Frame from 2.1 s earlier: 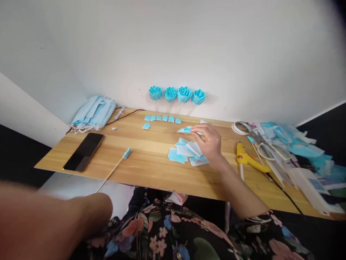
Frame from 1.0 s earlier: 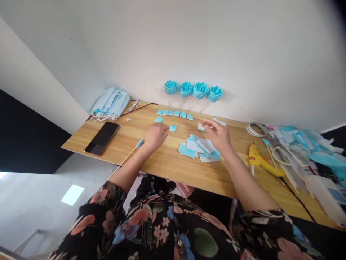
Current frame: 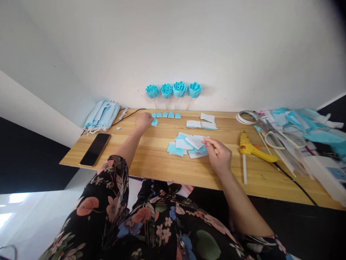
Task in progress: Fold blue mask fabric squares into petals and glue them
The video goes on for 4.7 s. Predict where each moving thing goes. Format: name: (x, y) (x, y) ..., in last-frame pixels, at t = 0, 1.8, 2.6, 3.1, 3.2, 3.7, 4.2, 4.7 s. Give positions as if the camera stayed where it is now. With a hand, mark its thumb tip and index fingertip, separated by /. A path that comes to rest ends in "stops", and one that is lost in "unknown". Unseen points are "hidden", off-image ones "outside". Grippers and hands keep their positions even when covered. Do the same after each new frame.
blue and white fabric square: (195, 142) (195, 142) (195, 142) (195, 142) (195, 142) (195, 142) (195, 141) (202, 122)
right hand: (208, 143)/(202, 140) (211, 144)/(204, 140) (210, 143)/(203, 140) (208, 143)/(202, 141) (207, 143)/(202, 140) (205, 141)/(204, 148) (195, 148)/(193, 146) (208, 128)/(208, 130)

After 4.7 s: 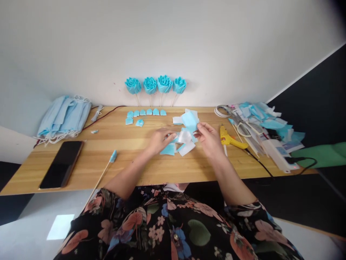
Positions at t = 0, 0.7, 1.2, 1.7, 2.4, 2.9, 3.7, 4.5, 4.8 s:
blue and white fabric square: (190, 119) (172, 119) (171, 121) (185, 115) (175, 124) (175, 129) (170, 134) (172, 133) (172, 136)
blue and white fabric square: (185, 136) (170, 131) (170, 134) (171, 146) stops
left hand: (176, 135)/(176, 138) (163, 121)/(166, 117) (167, 129)/(164, 117) (172, 131)/(176, 128) (171, 126)/(171, 131) (172, 130)/(168, 135) (169, 128)/(171, 128) (170, 126)/(168, 130) (167, 122)/(168, 131)
right hand: (197, 125)/(196, 127) (179, 121)/(178, 122) (179, 124)/(178, 125) (192, 117)/(192, 120) (183, 122)/(181, 125) (176, 131)/(175, 127) (179, 125)/(174, 127) (177, 127)/(177, 122) (175, 129)/(176, 130)

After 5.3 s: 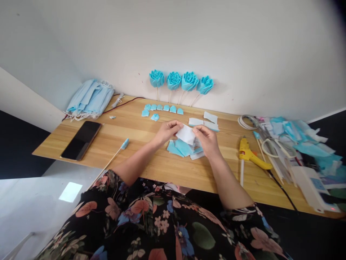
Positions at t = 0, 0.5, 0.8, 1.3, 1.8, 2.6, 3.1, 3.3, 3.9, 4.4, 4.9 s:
blue and white fabric square: (186, 134) (187, 136) (189, 132) (189, 131) (186, 126) (183, 124) (184, 127) (189, 124) (195, 130) (198, 141) (195, 142)
left hand: (186, 125)/(182, 130) (188, 125)/(182, 133) (190, 132)/(183, 135) (188, 128)/(179, 133) (183, 122)/(177, 128) (182, 123)/(177, 126) (186, 126)/(181, 130) (181, 126)/(185, 128) (180, 132)/(191, 129) (185, 127)/(187, 126) (186, 128)/(187, 128)
right hand: (193, 129)/(192, 133) (192, 130)/(192, 135) (196, 127)/(195, 133) (199, 126)/(194, 129) (195, 128)/(193, 131) (196, 127)/(193, 131) (197, 124)/(193, 121) (201, 122)/(193, 122) (198, 127)/(199, 118) (197, 133)/(198, 137) (195, 137)/(195, 139)

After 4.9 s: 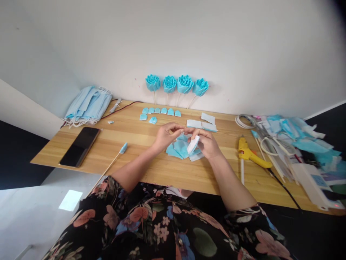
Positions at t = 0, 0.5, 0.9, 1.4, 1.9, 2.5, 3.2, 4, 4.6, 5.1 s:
blue and white fabric square: (193, 144) (199, 141) (201, 140) (196, 143) (202, 141) (194, 134) (184, 124) (181, 127) (183, 132) (183, 131)
left hand: (184, 130)/(184, 130) (177, 125)/(180, 127) (182, 130)/(184, 130) (178, 131)/(180, 134) (176, 127)/(175, 131) (185, 128)/(184, 135) (181, 128)/(179, 116) (178, 125)/(176, 115) (181, 128)/(181, 120) (177, 119)/(184, 127)
right hand: (192, 138)/(193, 141) (198, 133)/(199, 137) (202, 131)/(202, 135) (195, 136)/(196, 139) (203, 132)/(202, 135) (197, 129)/(196, 127) (188, 122)/(186, 114) (189, 126)/(187, 130) (190, 128)/(189, 126) (189, 128)/(190, 121)

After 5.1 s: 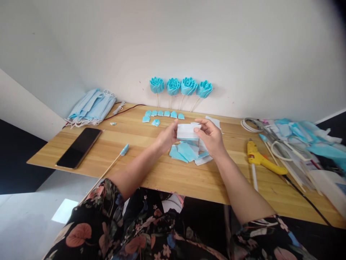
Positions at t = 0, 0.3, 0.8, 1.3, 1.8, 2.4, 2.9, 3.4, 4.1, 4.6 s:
blue and white fabric square: (188, 132) (188, 133) (186, 134) (192, 136) (183, 127) (182, 125) (184, 125) (183, 125) (189, 124) (183, 124)
left hand: (181, 119)/(189, 128) (187, 126)/(190, 131) (193, 136)/(190, 141) (197, 146)/(195, 144) (185, 127)/(187, 126) (186, 127)/(186, 126) (190, 131)/(188, 129) (186, 131)/(185, 126) (188, 128)/(186, 126) (184, 125)/(181, 129)
right hand: (194, 129)/(194, 122) (194, 128)/(194, 119) (188, 132)/(187, 125) (194, 129)/(193, 120) (197, 127)/(194, 118) (191, 130)/(190, 130) (192, 129)/(192, 131) (193, 128)/(191, 120) stops

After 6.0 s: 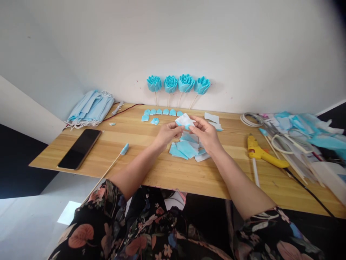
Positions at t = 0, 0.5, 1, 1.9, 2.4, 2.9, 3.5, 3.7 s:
blue and white fabric square: (185, 121) (186, 125) (189, 125) (188, 133) (186, 133) stops
right hand: (189, 127)/(189, 118) (187, 129)/(188, 127) (190, 125)/(190, 127) (192, 131)/(190, 129) (192, 128)/(188, 127) (187, 129)/(187, 131) (183, 134)/(185, 134) (185, 131)/(188, 133)

